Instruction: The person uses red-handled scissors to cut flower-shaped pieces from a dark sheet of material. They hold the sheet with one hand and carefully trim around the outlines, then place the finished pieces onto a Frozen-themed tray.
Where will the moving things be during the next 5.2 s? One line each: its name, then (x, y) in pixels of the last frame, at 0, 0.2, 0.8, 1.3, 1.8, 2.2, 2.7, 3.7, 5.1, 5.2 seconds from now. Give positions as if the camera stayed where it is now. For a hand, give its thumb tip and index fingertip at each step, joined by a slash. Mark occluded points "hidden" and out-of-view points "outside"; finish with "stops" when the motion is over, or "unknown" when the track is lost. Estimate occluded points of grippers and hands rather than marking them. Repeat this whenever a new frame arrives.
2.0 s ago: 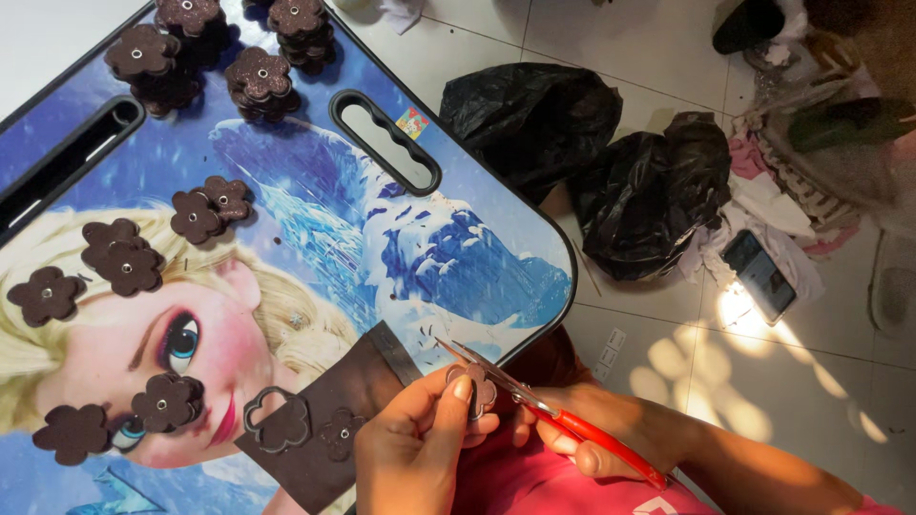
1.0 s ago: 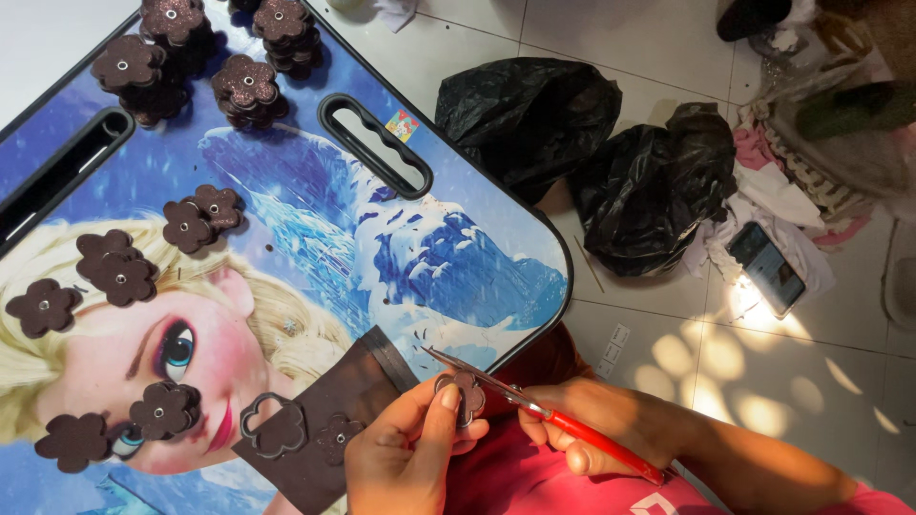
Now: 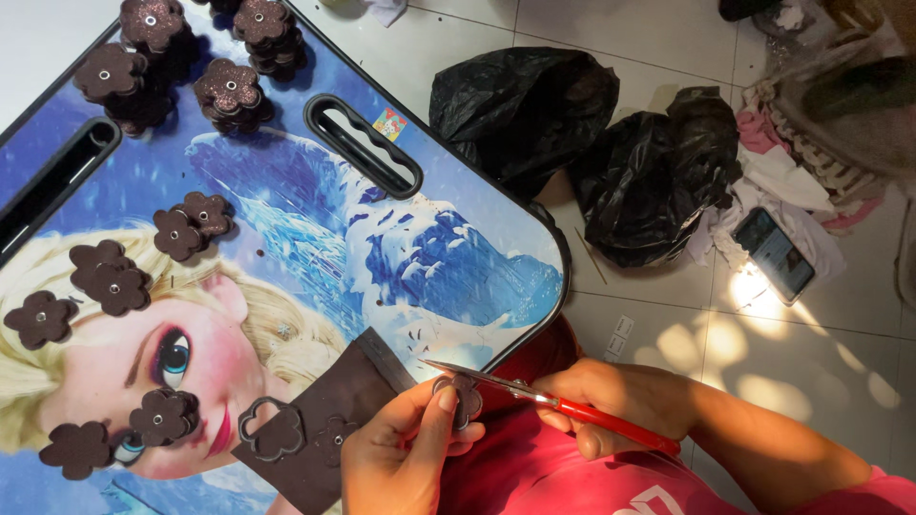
red-handled scissors: (547, 401) (551, 392) (529, 393) (526, 397) (540, 414) (533, 422) (530, 422) (534, 393) (524, 410) (523, 412)
brown flower cutout with eyelet: (459, 399) (456, 397) (424, 378) (429, 384) (438, 408) (430, 423) (430, 424) (407, 405) (421, 406) (424, 410)
left hand: (446, 394)/(456, 382) (444, 395)/(453, 379) (426, 387)/(419, 358) (430, 390)/(429, 371) (444, 419)/(442, 404) (435, 430)/(439, 413) (437, 432)/(440, 418) (411, 408)/(402, 386) (423, 412)/(422, 392) (427, 415)/(428, 394)
right hand: (583, 460)/(580, 427) (581, 449)/(580, 421) (541, 444)/(547, 426) (573, 447)/(531, 437) (594, 471)/(538, 447) (581, 489)/(535, 444) (576, 490)/(543, 444) (567, 461)/(527, 429) (553, 481)/(524, 435) (551, 485)/(521, 429)

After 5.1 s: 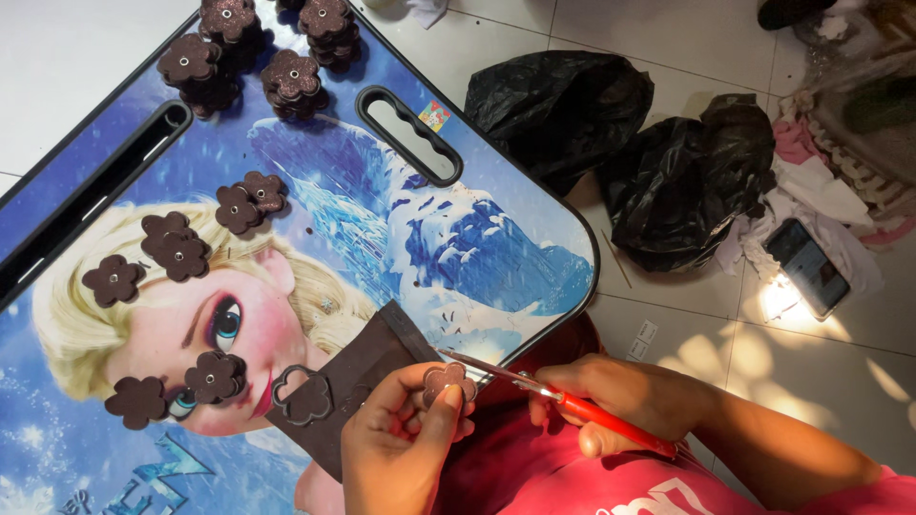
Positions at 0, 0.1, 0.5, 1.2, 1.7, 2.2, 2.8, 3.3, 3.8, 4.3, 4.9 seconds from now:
red-handled scissors: (552, 395) (551, 397) (548, 396) (551, 398) (555, 399) (555, 400) (557, 399) (550, 371) (550, 370) (539, 369) (520, 301)
brown flower cutout with eyelet: (449, 388) (452, 392) (462, 395) (464, 396) (464, 395) (464, 395) (464, 394) (435, 374) (427, 357) (434, 366) (296, 302)
left hand: (452, 393)/(451, 374) (455, 397)/(456, 377) (466, 398)/(471, 384) (467, 398)/(470, 382) (467, 399)/(471, 384) (465, 399)/(469, 384) (465, 398)/(471, 384) (438, 382)/(437, 358) (382, 371)/(422, 343) (432, 380)/(430, 354) (294, 319)/(273, 291)
right hand: (582, 460)/(550, 422) (579, 465)/(546, 416) (573, 472)/(542, 410) (582, 469)/(550, 421) (590, 468)/(563, 420) (586, 467)/(562, 418) (586, 467)/(572, 418) (575, 409)/(575, 410) (565, 408)/(569, 408) (556, 428)/(562, 409) (535, 315)/(531, 362)

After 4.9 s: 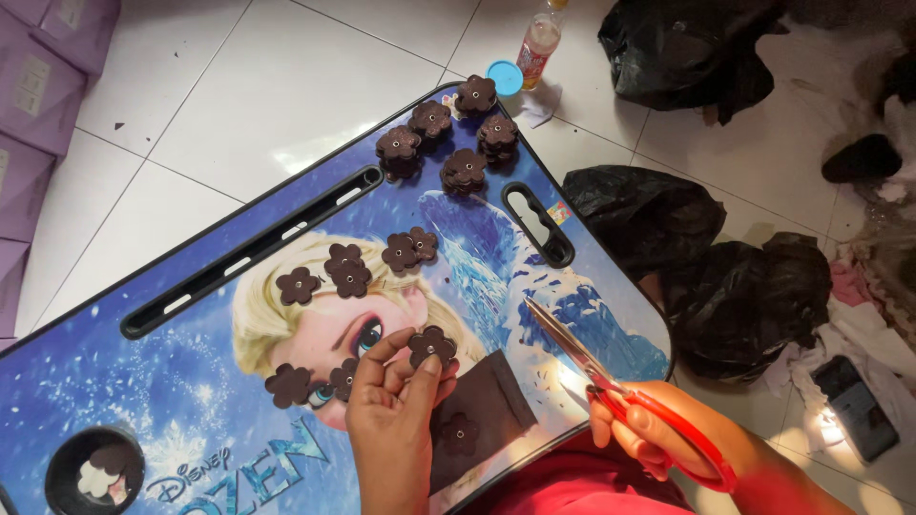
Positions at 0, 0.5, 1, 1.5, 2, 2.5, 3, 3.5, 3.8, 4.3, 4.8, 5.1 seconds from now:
red-handled scissors: (610, 389) (592, 333) (600, 387) (639, 452) (635, 455) (631, 443) (637, 441) (650, 443) stops
brown flower cutout with eyelet: (431, 348) (440, 332) (506, 355) (556, 398) (541, 401) (545, 399) (547, 400) (569, 401) stops
left hand: (430, 361)/(412, 335) (435, 345)/(432, 325) (508, 359)/(508, 340) (560, 400)/(552, 382) (544, 402)/(535, 385) (499, 375)/(528, 378) (549, 398)/(544, 383) (565, 394)/(562, 399) stops
right hand: (626, 405)/(609, 443) (622, 328)/(602, 410) (628, 424)/(585, 436) (653, 503)/(607, 475) (661, 500)/(614, 490) (663, 481)/(615, 478) (653, 482)/(617, 477) (675, 478)/(624, 477) (681, 484)/(629, 484) (674, 489)/(642, 486) (672, 481)/(651, 484) (679, 481)/(657, 488)

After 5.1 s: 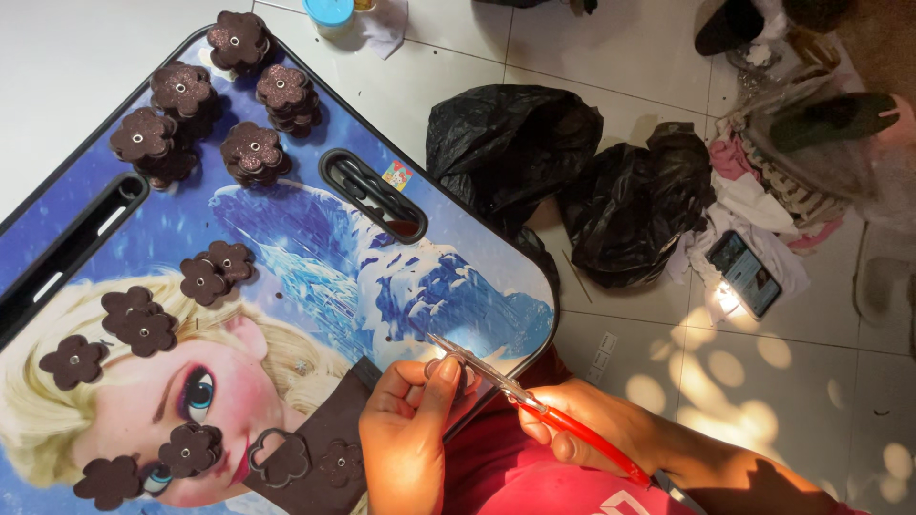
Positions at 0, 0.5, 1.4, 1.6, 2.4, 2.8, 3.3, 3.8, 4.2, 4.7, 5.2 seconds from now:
brown flower cutout with eyelet: (452, 375) (453, 380) (446, 374) (451, 377) (448, 381) (442, 384) (432, 387) stops
left hand: (445, 369)/(447, 377) (446, 371)/(445, 380) (450, 376)/(447, 361) (454, 378)/(453, 365) (453, 384)/(449, 372) (451, 390)/(446, 376) (439, 392)/(435, 381) (432, 390)/(424, 375) (444, 394)/(425, 372) (443, 398)/(415, 372) (432, 401)/(408, 374)
right hand: (556, 449)/(554, 439) (576, 448)/(568, 437) (554, 445)/(547, 430) (557, 445)/(538, 434) (566, 449)/(548, 436) (566, 449)/(553, 438) (568, 459)/(557, 445) (572, 464)/(558, 448) (538, 463)/(531, 446) (558, 467)/(543, 444) (558, 474)/(548, 445)

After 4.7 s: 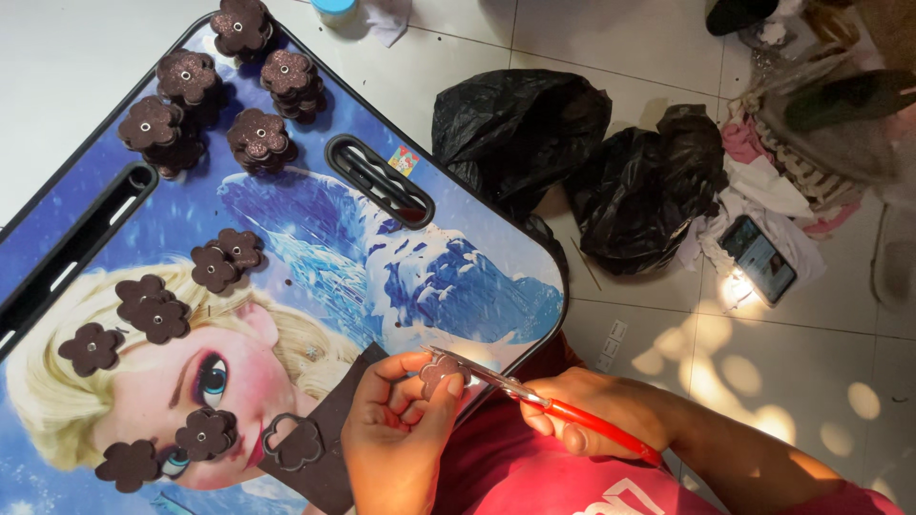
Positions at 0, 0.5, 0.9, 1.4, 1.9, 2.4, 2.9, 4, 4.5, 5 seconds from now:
red-handled scissors: (541, 402) (543, 403) (540, 405) (527, 395) (517, 400) (521, 407) (521, 408) (595, 364) (526, 315) (492, 276)
brown flower cutout with eyelet: (444, 376) (440, 374) (431, 375) (426, 372) (423, 371) (430, 380) (433, 379) (426, 380) (443, 388) (314, 352)
left hand: (452, 384)/(425, 358) (442, 387)/(417, 361) (435, 384)/(407, 358) (424, 380)/(406, 354) (423, 377)/(406, 361) (429, 388)/(413, 365) (430, 390)/(414, 367) (425, 389)/(413, 370) (449, 389)/(438, 373) (315, 358)/(326, 333)
right hand: (569, 448)/(553, 428) (569, 455)/(559, 429) (573, 457)/(562, 428) (560, 434)/(522, 436) (550, 449)/(518, 439) (556, 461)/(515, 436) (557, 467)/(521, 439) (621, 432)/(569, 406) (479, 388)/(486, 349) (471, 353)/(479, 330)

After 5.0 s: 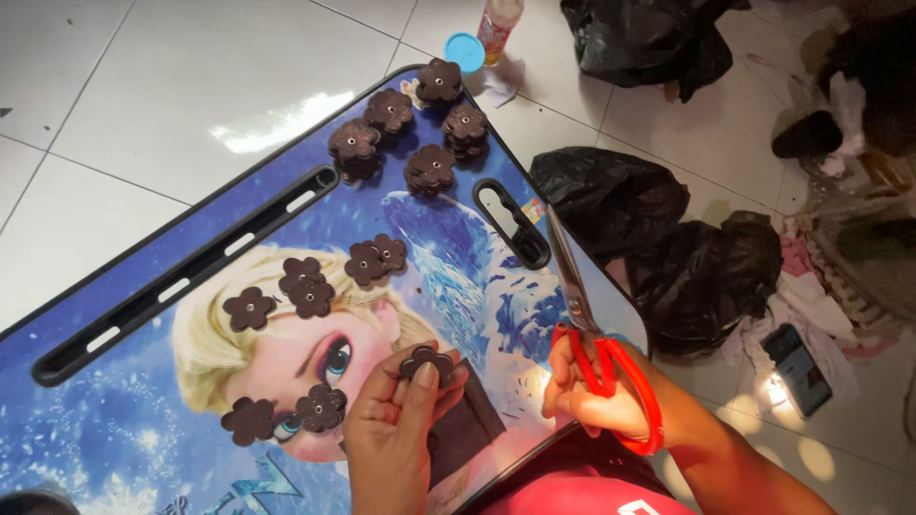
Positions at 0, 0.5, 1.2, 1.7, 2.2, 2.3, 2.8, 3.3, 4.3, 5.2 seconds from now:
red-handled scissors: (590, 335) (565, 311) (564, 303) (562, 293) (568, 297) (569, 298) (573, 298) (562, 314) (624, 364) (625, 323)
brown flower cutout with eyelet: (426, 366) (374, 256) (364, 256) stops
brown flower cutout with eyelet: (319, 409) (319, 409) (319, 409) (326, 409) (307, 412) (314, 409) (296, 401) (296, 401) (296, 401) hidden
brown flower cutout with eyelet: hidden (417, 441) (417, 441) (417, 441) (417, 441) (417, 441) (450, 403) (479, 368) (546, 384) (427, 297)
flower-shaped metal cutting die: (382, 433) (382, 433) (382, 433) (382, 433) (382, 433) (382, 433) (383, 411) (365, 403) stops
left hand: (425, 372)/(432, 352) (382, 291)/(346, 274) (300, 428)/(273, 403) (339, 414)/(315, 406) (310, 423)/(291, 413) (319, 420)/(298, 409) (431, 452)/(413, 424) (460, 361)/(474, 335) (514, 386)/(508, 341) (296, 289)/(264, 258)
right hand: (560, 400)/(567, 381) (576, 391)/(562, 376) (589, 373)/(570, 374) (594, 362)/(569, 364) (598, 365)/(574, 366) (602, 367)/(576, 369) (604, 366)/(578, 368) (578, 386)/(567, 397) (602, 409)/(589, 390) (636, 393)/(610, 388)

